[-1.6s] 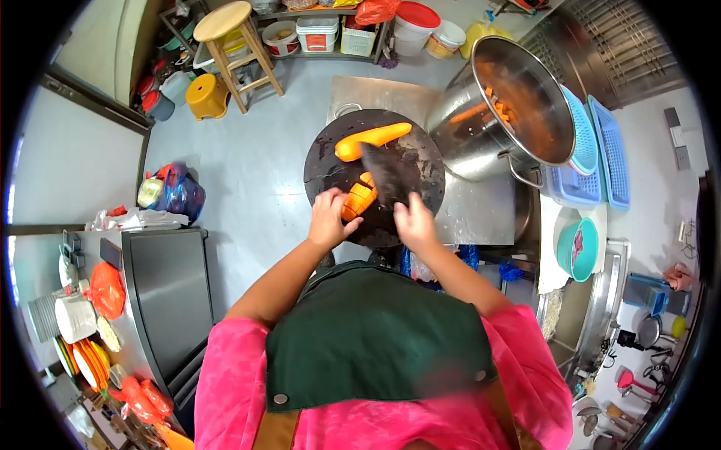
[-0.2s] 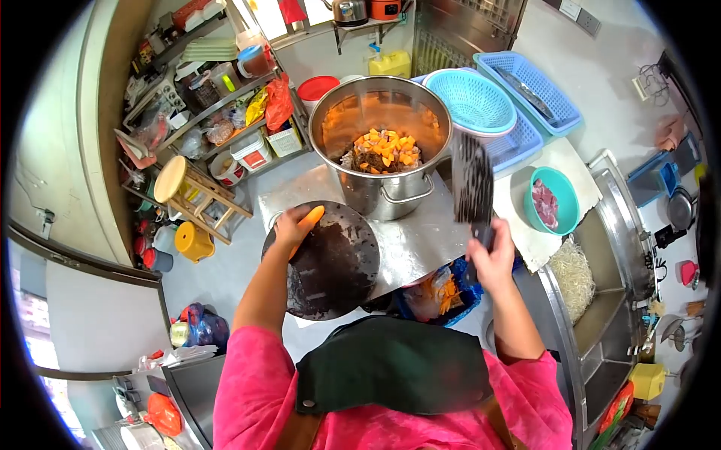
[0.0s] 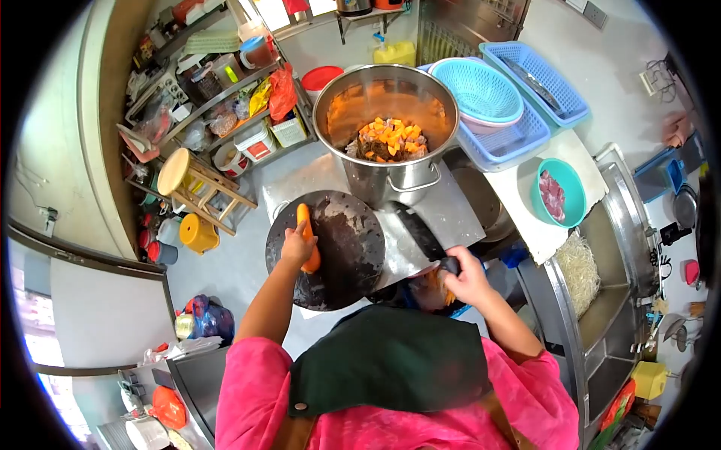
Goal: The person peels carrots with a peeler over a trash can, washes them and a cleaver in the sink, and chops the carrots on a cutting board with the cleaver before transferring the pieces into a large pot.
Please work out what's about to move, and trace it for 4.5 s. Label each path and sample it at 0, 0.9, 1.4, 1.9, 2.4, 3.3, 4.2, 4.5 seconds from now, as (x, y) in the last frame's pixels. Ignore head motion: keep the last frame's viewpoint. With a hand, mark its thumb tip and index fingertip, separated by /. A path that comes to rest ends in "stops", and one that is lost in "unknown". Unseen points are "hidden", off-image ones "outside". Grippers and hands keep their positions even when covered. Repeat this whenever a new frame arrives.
dark cleaver: (421, 234) (345, 261) (326, 248) (474, 229) (442, 244) (317, 258) (317, 245) (308, 251)
long peeled carrot: (306, 237) (320, 265) (319, 266) (317, 265) (317, 265) (296, 266) (291, 284) (287, 274)
round carrot end: hidden hidden (341, 248) (367, 252) hidden hidden hidden hidden
left hand: (310, 242)/(305, 223) (323, 284)/(309, 269) (324, 284)/(310, 266) (366, 260)/(367, 256) (356, 276)/(355, 266) (319, 282)/(308, 278) (313, 275)/(312, 273) (305, 270)/(306, 266)
right hand: (443, 271)/(449, 255) (361, 280)/(367, 273) (346, 269)/(353, 264) (470, 267)/(478, 266) (454, 273)/(457, 265) (342, 273)/(347, 265) (336, 258)/(336, 247) (335, 258)/(338, 247)

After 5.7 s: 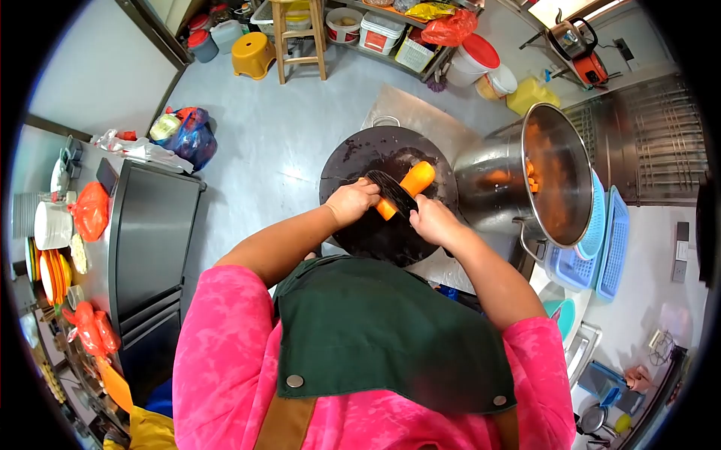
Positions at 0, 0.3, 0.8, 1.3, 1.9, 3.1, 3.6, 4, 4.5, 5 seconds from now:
dark cleaver: (393, 193) (387, 191) (384, 184) (379, 196) (389, 200) (391, 192) (409, 180) (415, 157) (400, 177) (446, 219)
long peeled carrot: (384, 207) (383, 206) (375, 188) (374, 208) (373, 211) (374, 212) (373, 219) (369, 227) stops
lengthwise carrot half: hidden hidden hidden (394, 191) (394, 191) (394, 191) (394, 191) (389, 180) (376, 167) (386, 177)
left hand: (368, 204)/(376, 202) (368, 207)/(374, 204) (362, 200)/(365, 197) (365, 213)/(374, 204) (360, 209)/(366, 205) (359, 211)/(373, 194) (361, 233)/(357, 217) (396, 212)/(397, 199) (359, 184)/(368, 173) (386, 166)/(390, 159)
right hand: (412, 213)/(418, 209) (407, 215)/(413, 210) (396, 213)/(403, 211) (391, 223)/(398, 218) (406, 234)/(413, 230) (405, 220)/(415, 217) (413, 210)/(421, 204) (420, 189)/(431, 183) (411, 201)/(415, 198) (445, 242)/(454, 245)

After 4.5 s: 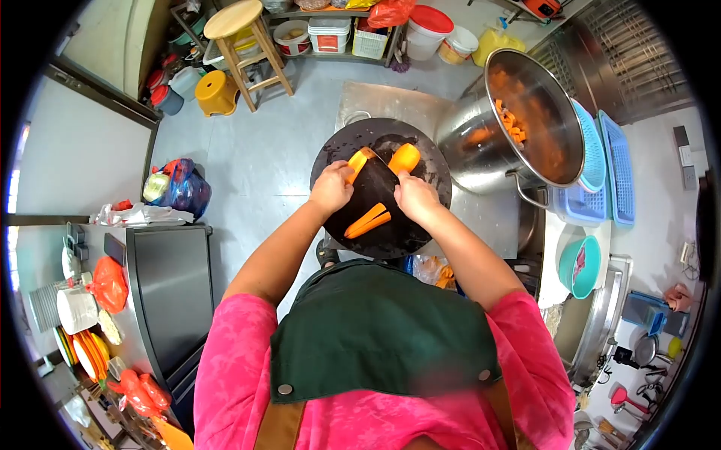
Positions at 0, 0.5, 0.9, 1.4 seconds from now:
dark cleaver: (383, 166) (439, 193) (549, 259) (554, 273)
lengthwise carrot half: (357, 164) (368, 171) (378, 176) (392, 185)
left hand: (347, 185)/(352, 172) (368, 160)/(370, 151) (386, 170)/(388, 167) (443, 247)/(448, 239)
right hand: (400, 186)/(403, 182) (445, 216)/(454, 216) (531, 282)/(535, 278) (538, 298)/(544, 297)

